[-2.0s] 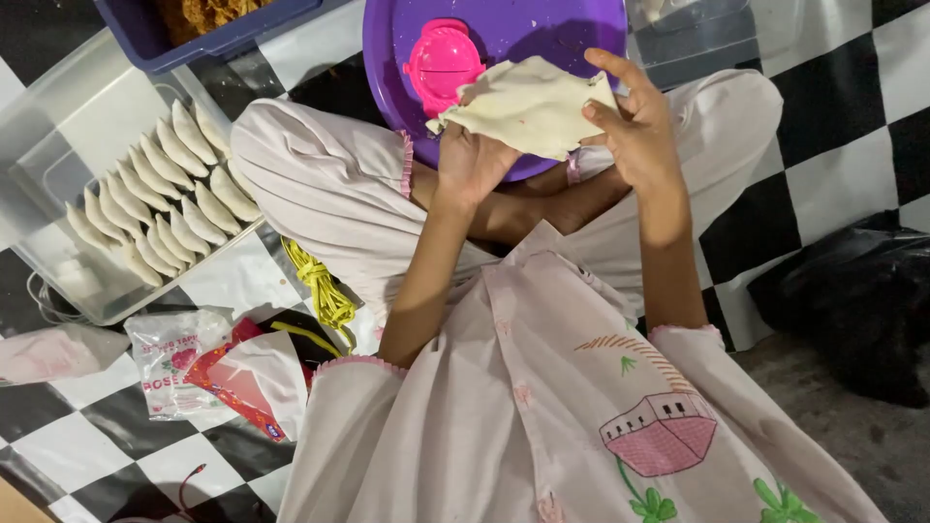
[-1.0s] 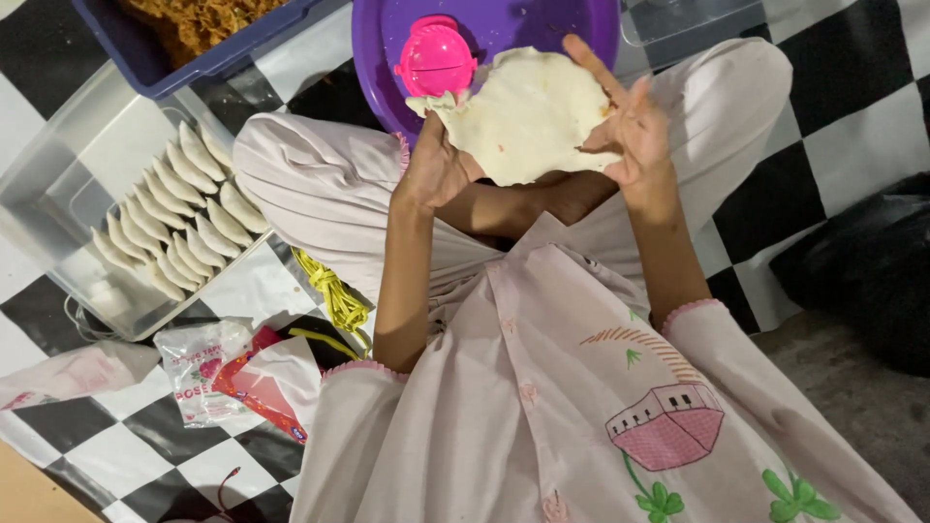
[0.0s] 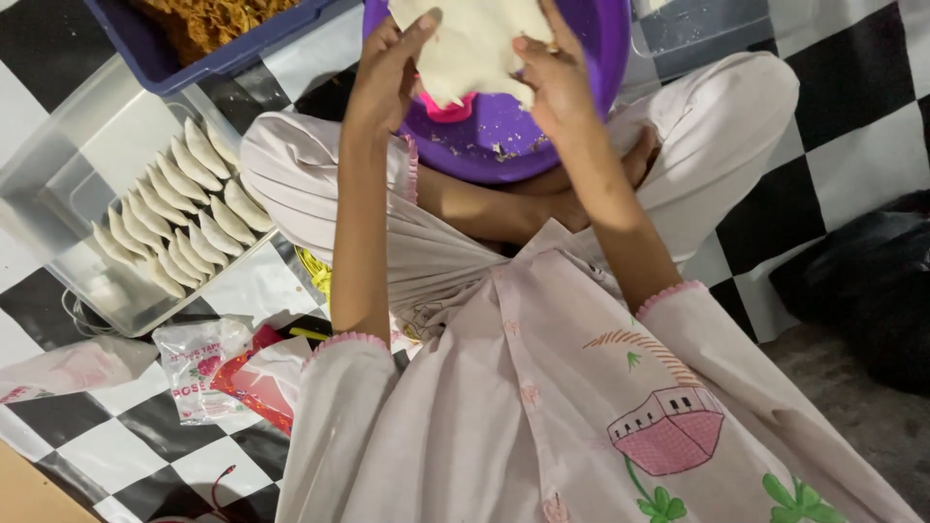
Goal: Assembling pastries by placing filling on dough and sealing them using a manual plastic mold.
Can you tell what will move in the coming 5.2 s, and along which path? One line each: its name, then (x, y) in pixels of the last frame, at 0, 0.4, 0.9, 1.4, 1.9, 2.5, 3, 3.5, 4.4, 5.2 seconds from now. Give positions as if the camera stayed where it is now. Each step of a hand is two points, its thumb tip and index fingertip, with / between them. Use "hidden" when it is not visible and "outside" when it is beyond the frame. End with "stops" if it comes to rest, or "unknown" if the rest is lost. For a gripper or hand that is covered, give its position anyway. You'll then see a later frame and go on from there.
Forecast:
pink plastic dumpling mold: (448, 105) (430, 27) hidden hidden hidden hidden hidden hidden hidden hidden
white dough sheet: (474, 44) (449, 68) (451, 60) (452, 58) (473, 59) (474, 62) (475, 67) stops
left hand: (424, 21)/(414, 38) (419, 76)/(414, 56) (415, 63)/(394, 46) (413, 69)/(399, 50) (440, 37)/(436, 28) (446, 39)/(435, 25) (441, 38)/(443, 21) (443, 38)/(443, 23) (448, 39)/(451, 31) (442, 39)/(438, 22)
right hand: (517, 48)/outside (481, 67)/(486, 39) (479, 44)/(485, 30) (485, 43)/(488, 28) (503, 41)/(504, 27) (505, 29)/(538, 35) (500, 23)/(507, 5) (506, 43)/(521, 37) (509, 21)/(513, 25) (510, 57)/(527, 72)

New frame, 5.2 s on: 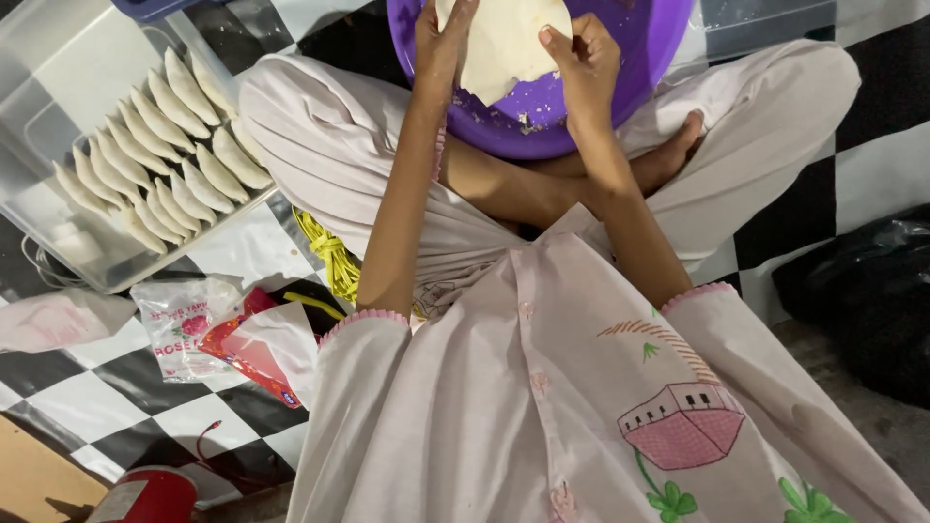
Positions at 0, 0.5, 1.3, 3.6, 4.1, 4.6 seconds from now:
white dough sheet: (510, 41) (514, 41) (496, 31) (511, 8) (519, 4) outside
left hand: (469, 4)/outside (481, 3)/outside (479, 3)/outside outside outside outside
right hand: (545, 32)/(562, 50) (550, 38)/(560, 35) (482, 72)/outside unknown

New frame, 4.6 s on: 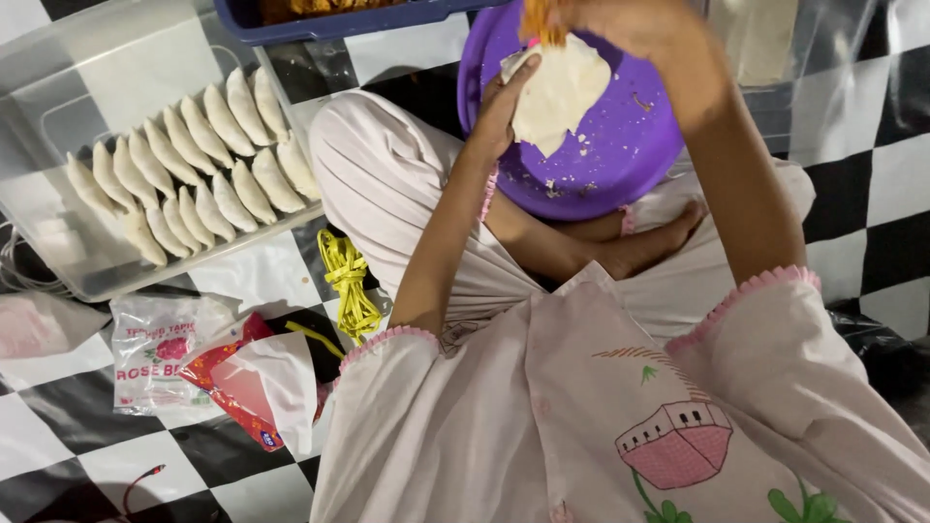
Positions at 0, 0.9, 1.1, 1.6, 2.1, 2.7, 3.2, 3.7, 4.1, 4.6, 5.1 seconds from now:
pink plastic dumpling mold: (535, 42) (533, 45) (534, 41) (532, 42) (528, 42) (531, 39) (522, 47) (528, 49) (534, 64) stops
white dough sheet: (555, 92) (541, 100) (543, 97) (541, 98) (533, 98) (542, 95) (539, 102) (541, 102) (530, 119) stops
portion of orange shredded filling: hidden (549, 83) (551, 82) (549, 85) (543, 81) (545, 80) (544, 85) (540, 88) (538, 100) (536, 116) (532, 111)
left hand: (531, 67)/(536, 64) (522, 70)/(529, 69) (523, 69)/(527, 70) (523, 70)/(525, 67) (518, 68)/(520, 70) (521, 67)/(517, 74) (521, 71)/(525, 73) (516, 77)/(518, 83) (512, 79)/(523, 80) (506, 83)/(516, 86) (507, 76)/(509, 81)

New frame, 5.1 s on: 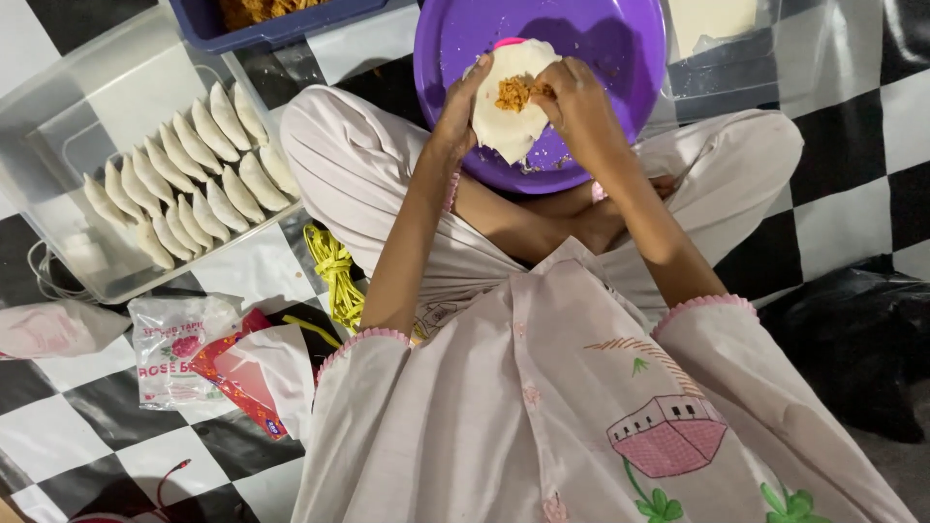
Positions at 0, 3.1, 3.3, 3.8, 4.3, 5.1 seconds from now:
right hand: (536, 98)/(545, 87) outside (525, 52)/(511, 49) (553, 114)/(533, 66) (530, 103)/(520, 65) (547, 99)/(512, 78)

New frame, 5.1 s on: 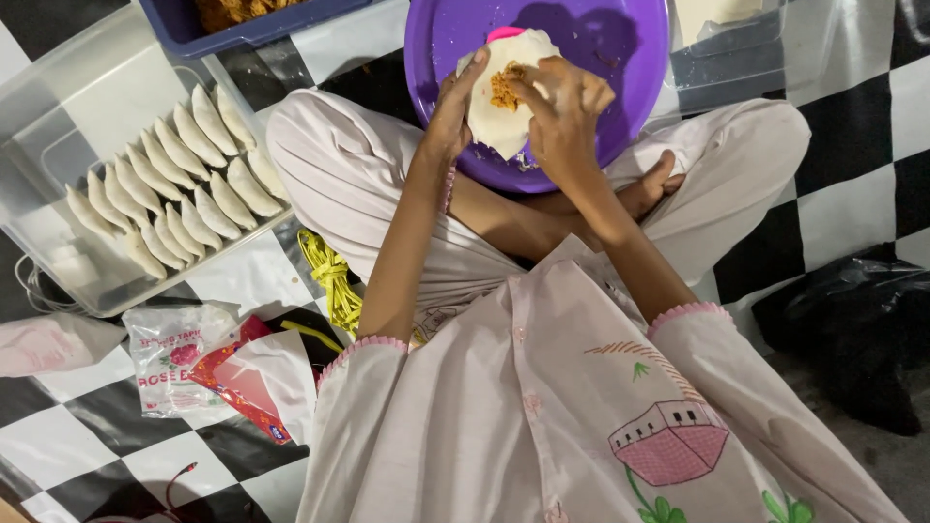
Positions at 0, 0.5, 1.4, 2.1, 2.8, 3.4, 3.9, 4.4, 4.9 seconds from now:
pink plastic dumpling mold: (504, 33) (506, 34) (508, 39) (507, 38) (506, 40) (506, 40) (504, 41) (514, 47) (527, 61)
white dough sheet: (507, 93) (509, 92) (510, 99) (512, 97) (511, 98) (513, 97) (513, 98) (513, 105) (526, 116)
portion of orange shredded filling: (507, 89) (509, 84) (513, 90) (512, 91) (511, 91) (512, 93) (510, 93) (514, 98) (522, 113)
left hand: (481, 58)/(478, 70) (482, 58)/(485, 68) (483, 62)/(490, 69) (484, 62)/(501, 65) (484, 64)/(500, 65) (486, 64)/(497, 61) (483, 63)/(494, 63) (490, 70)/(504, 70) (499, 81)/(516, 79)
right hand: (544, 99)/(507, 78) (539, 112)/(511, 91) (548, 112)/(524, 105) (552, 115)/(521, 96) (542, 114)/(503, 102) (566, 112)/(525, 82) (562, 126)/(535, 118) (550, 131)/(528, 121) (591, 85)/(555, 86)

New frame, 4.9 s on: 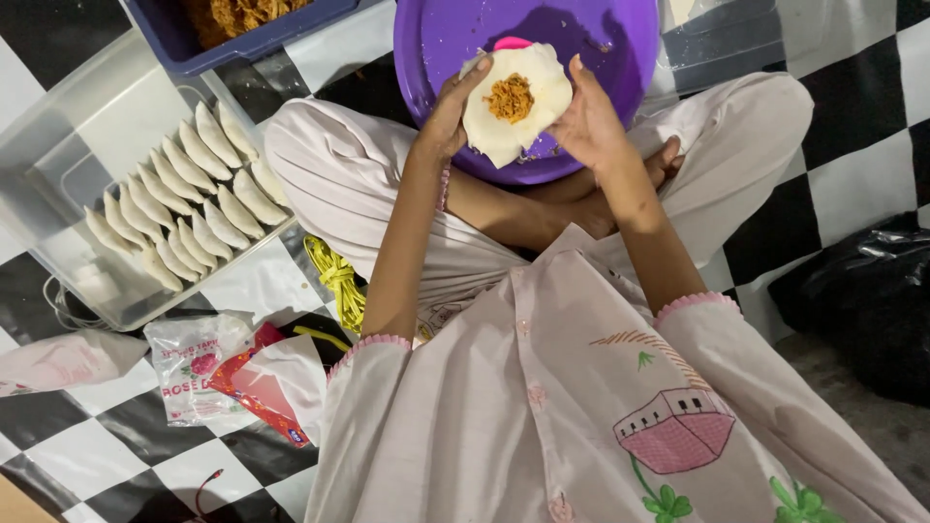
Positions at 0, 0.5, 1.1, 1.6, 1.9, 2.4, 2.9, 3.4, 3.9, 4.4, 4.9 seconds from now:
pink plastic dumpling mold: (511, 45) (532, 36) (514, 48) (496, 109) (491, 125) (495, 131) (504, 116) (512, 127) (529, 133) (521, 126) (515, 122)
white dough sheet: (514, 102) (531, 100) (513, 112) (505, 124) (497, 126) (492, 127) (514, 120) (523, 117) (519, 168) (548, 146) (544, 145)
portion of orange shredded filling: (510, 99) (528, 93) (512, 109) (503, 122) hidden hidden hidden hidden hidden hidden hidden
left hand: (484, 67)/(502, 64) (453, 86)/(498, 76) (482, 136)/(490, 120) (489, 144)/(493, 118) (490, 145)/(495, 117) (496, 138)/(495, 110) (515, 119)/(501, 99) (523, 136)/(505, 103) (533, 144)/(526, 105) (528, 136)/(519, 101) (516, 129)/(520, 106)
right hand: (578, 65)/(543, 69) (566, 83)/(557, 73) (542, 105)/(545, 67) (540, 128)/(534, 109) (532, 140)/(534, 130) (506, 160)/(528, 107) (536, 118)/(526, 112) (547, 124)/(565, 94) (519, 93)/(514, 85) (533, 86)/(524, 88) (535, 85)/(524, 86)

